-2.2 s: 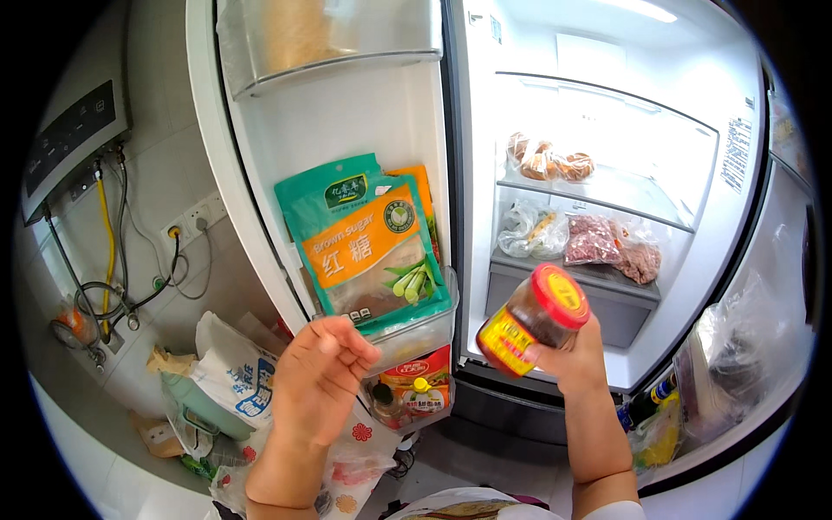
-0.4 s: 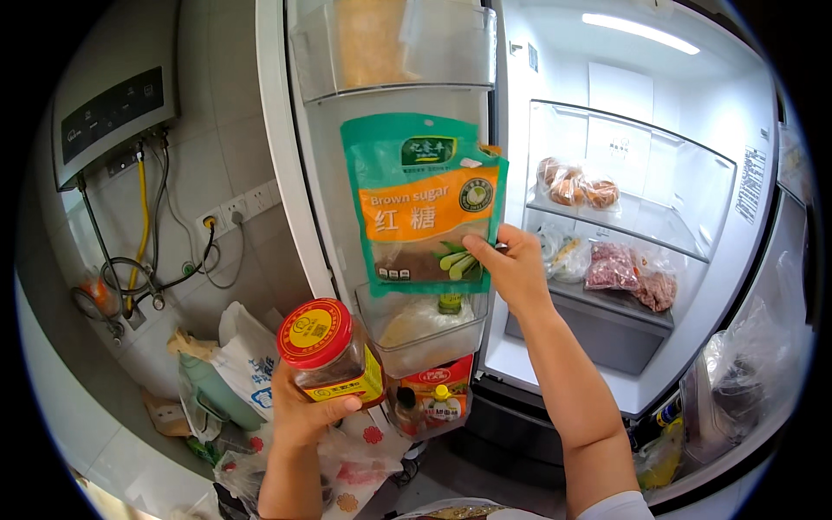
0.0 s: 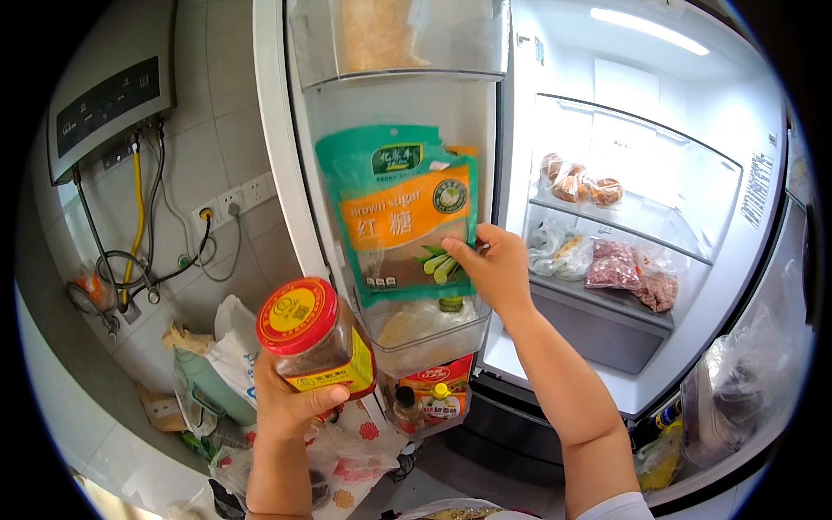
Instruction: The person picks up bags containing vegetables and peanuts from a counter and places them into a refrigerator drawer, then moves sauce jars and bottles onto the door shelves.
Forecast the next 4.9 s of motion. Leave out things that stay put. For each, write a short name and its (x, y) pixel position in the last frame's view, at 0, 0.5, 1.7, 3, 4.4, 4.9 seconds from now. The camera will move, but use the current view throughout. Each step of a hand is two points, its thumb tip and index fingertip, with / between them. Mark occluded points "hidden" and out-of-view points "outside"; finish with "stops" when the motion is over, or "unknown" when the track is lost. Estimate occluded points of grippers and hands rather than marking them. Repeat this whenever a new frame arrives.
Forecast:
red-lidded jar with yellow label: (316, 341) (408, 273) (386, 300) stops
green and orange brown sugar bags: (400, 214) (405, 234) stops
dark sauce bottle with yellow label and gold cap: hidden hidden (295, 383) (302, 401) (361, 439) (382, 425)
left hand: (354, 392)/(320, 320) (430, 304)/(390, 261) (374, 366)/(343, 337) (328, 402)/(296, 394) (398, 451)/(365, 426) (420, 439)/(388, 414)
right hand: (450, 246)/(461, 245) (428, 265)/(443, 214) (401, 313)/(418, 249) (417, 425)/(432, 398) (454, 399)/(458, 389) (446, 382)/(448, 379)

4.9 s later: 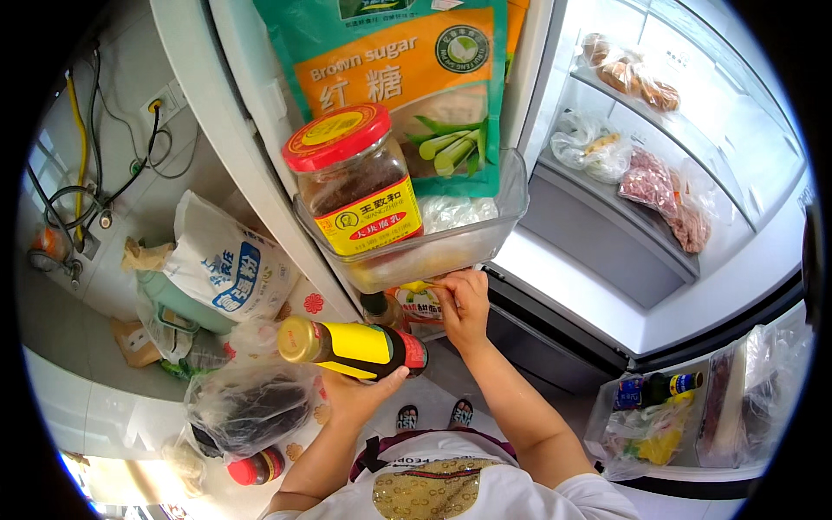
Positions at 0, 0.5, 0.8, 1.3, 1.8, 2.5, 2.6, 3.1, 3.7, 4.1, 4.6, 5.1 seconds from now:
dark sauce bottle with yellow label and gold cap: (356, 350) (370, 346) (400, 333) (432, 296) (434, 296) stops
orange sweet bean sauce pouch with yellow spout: (421, 303) (469, 299) (510, 289) (522, 290) (520, 291) (522, 293) (522, 292) (618, 217) (440, 110) (427, 102) (426, 145) (417, 106)
left hand: (405, 370)/(364, 333) (425, 366)/(378, 325) (448, 344)/(397, 305) (465, 310)/(425, 282) (460, 313)/(419, 280) (458, 308)/(404, 277) (453, 310)/(412, 280) (459, 326)/(449, 293) (437, 330)/(399, 303) (293, 239)/(241, 209) (272, 260)/(229, 225) (428, 245)/(363, 184)
right hand: (440, 287)/(443, 284) (498, 283)/(500, 280) (540, 284)/(541, 278) (555, 291)/(555, 284) (552, 291)/(553, 286) (555, 290)/(554, 286) (554, 288)/(555, 283) (687, 207)/(684, 191) (484, 36)/(482, 40) (462, 38)/(471, 32) (527, 175)/(541, 126) (509, 178)/(518, 162)

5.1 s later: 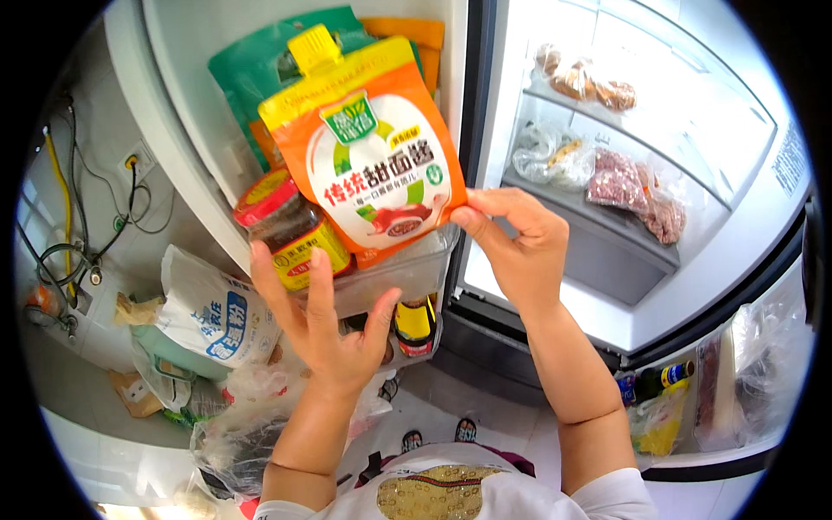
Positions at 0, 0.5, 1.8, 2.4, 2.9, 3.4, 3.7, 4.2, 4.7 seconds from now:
orange sweet bean sauce pouch with yellow spout: (367, 156) (390, 180) (521, 176) hidden hidden hidden hidden hidden hidden
left refrigerator door: (286, 104) (286, 104) (349, 58) (617, 90) (577, 98) (569, 168) (556, 199) (545, 205) (501, 236)
right refrigerator door: (728, 370) (728, 370) (798, 359) (789, 362) (780, 363) (750, 265) (737, 263) (657, 321) (657, 321)
left hand: (391, 291)/(318, 250) (387, 298)/(323, 252) (295, 345)/(260, 302) (598, 327)/(613, 291) (635, 274)/(657, 246) (611, 376)/(619, 332) (571, 369)/(584, 339) (547, 373)/(553, 341) (403, 418)/(380, 401)
right hand: (460, 217)/(466, 200) (454, 214)/(456, 212) (705, 479)/(723, 487) (711, 481)/(721, 475) (675, 476)/(694, 480) (608, 417)/(645, 406) (600, 356)/(628, 328) (599, 342)/(628, 317) (395, 410)/(381, 384)

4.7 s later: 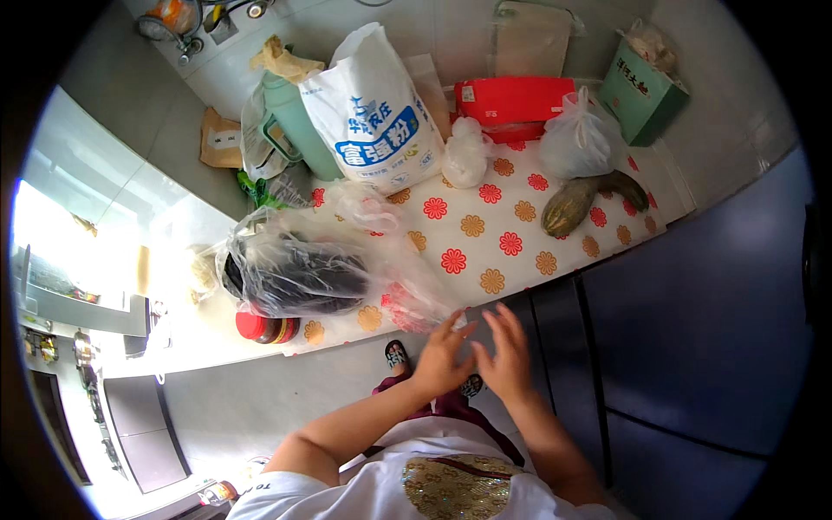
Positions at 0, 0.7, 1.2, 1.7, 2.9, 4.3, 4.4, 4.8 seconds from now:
crumpled clear plastic bag with pink print: (416, 296) (388, 194) (438, 175) (354, 252) (441, 351) (501, 477) (509, 479) (533, 453)
clear plastic bag with a pale bun: (361, 208) (361, 208) (361, 208) (361, 208) (431, 297) (556, 450) (559, 452) (561, 477)
left hand: (473, 355)/(473, 324) (393, 315)/(395, 297) (391, 307)/(390, 293) (390, 283)/(390, 260) (451, 340)/(442, 280) (549, 438)/(551, 424) (553, 447)/(562, 420) (579, 427)/(578, 428)
right hand: (478, 345)/(493, 313) (417, 219)/(415, 201) (449, 207)/(445, 195) (412, 295)/(403, 273) (443, 327)/(454, 312) (556, 464)/(564, 464) (556, 467)/(583, 457) (590, 472)/(599, 459)

